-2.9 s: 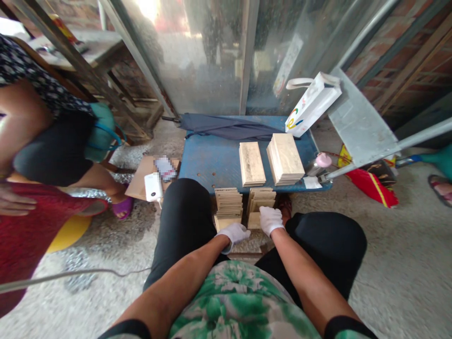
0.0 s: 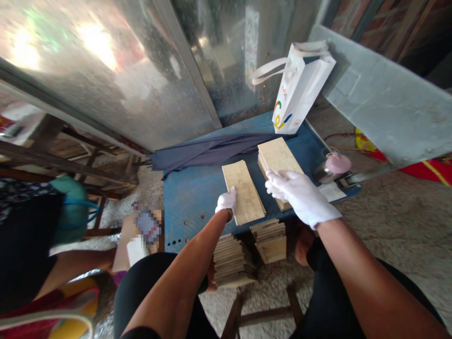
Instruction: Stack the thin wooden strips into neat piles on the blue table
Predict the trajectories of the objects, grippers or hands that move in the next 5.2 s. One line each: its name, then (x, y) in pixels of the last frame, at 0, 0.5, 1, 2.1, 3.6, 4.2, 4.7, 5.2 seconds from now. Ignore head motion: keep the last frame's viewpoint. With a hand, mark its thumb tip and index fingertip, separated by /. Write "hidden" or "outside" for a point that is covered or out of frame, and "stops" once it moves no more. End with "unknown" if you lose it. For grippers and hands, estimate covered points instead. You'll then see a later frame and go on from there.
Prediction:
thin pale wooden strip: (243, 191) (244, 192) (246, 193) (247, 191) (256, 196) stops
thin pale wooden strip: (272, 249) (272, 249) (272, 249) (272, 249) (272, 249) (272, 249) (272, 249) (282, 255)
left hand: (237, 189)/(237, 197) (241, 194)/(232, 200) (248, 194)/(233, 198) (265, 219)/(249, 192) (264, 262)/(270, 241) (265, 258)/(269, 236) (265, 268)/(268, 240) (275, 265)/(276, 252)
right hand: (267, 172)/(265, 181) (270, 171)/(270, 180) (270, 169)/(272, 182) (270, 170)/(275, 184) (277, 168)/(284, 186) (275, 169)/(282, 187) (275, 172)/(281, 190) (279, 171)/(286, 190)

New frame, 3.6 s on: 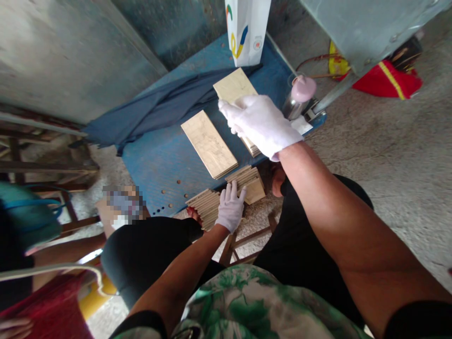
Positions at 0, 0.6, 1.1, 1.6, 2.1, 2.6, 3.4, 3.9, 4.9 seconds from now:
thin pale wooden strip: (253, 192) (253, 192) (253, 192) (256, 195) (259, 207) (245, 196) (209, 169) (194, 160) (216, 146)
left hand: (241, 204)/(244, 187) (241, 201)/(243, 183) (243, 209)/(242, 186) (250, 204)/(251, 194) (256, 218)/(257, 205) unknown
right hand: (217, 100)/(234, 124) (214, 101)/(232, 126) (216, 106)/(232, 130) (219, 103)/(235, 127) (221, 103)/(237, 127) (228, 110)/(240, 128) (198, 169)/(216, 127) (190, 188)/(189, 140) (196, 158)/(218, 130)

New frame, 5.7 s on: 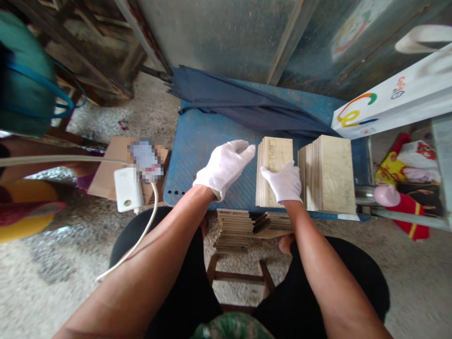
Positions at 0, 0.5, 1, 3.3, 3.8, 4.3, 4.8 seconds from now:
thin pale wooden strip: (273, 234) (273, 234) (275, 239) (299, 241) (291, 212) (296, 187) (283, 174)
left hand: (256, 147)/(251, 147) (268, 157)/(266, 159) unknown

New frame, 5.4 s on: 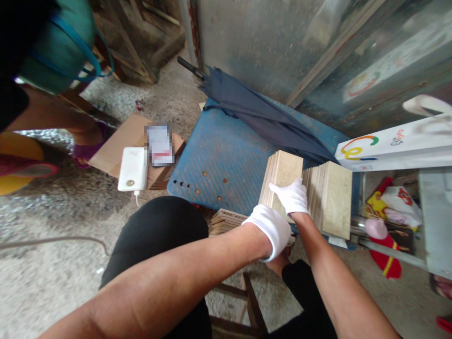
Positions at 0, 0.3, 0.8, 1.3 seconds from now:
right hand: (271, 185)/(301, 179) (300, 193)/(299, 195) (284, 252)/(284, 242) (282, 250)/(283, 250)

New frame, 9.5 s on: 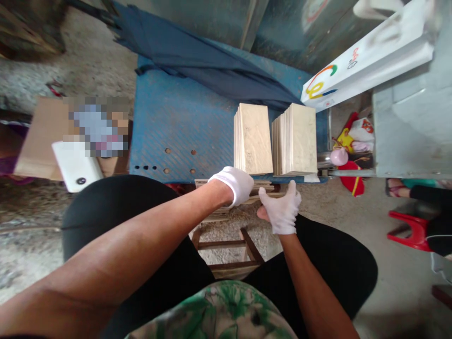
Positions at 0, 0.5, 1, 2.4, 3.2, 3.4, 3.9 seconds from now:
thin pale wooden strip: (271, 195) (292, 181) (267, 159) (251, 137) stops
left hand: (251, 198)/(242, 195) (281, 196)/(270, 200) (269, 165)/(263, 175) (248, 199)/(244, 197) (243, 180)/(237, 176) (243, 183)/(238, 178) (242, 184)/(236, 180)
right hand: (264, 190)/(293, 182) (297, 177)/(338, 160) (246, 187)/(283, 168) (240, 144)/(272, 133) unknown

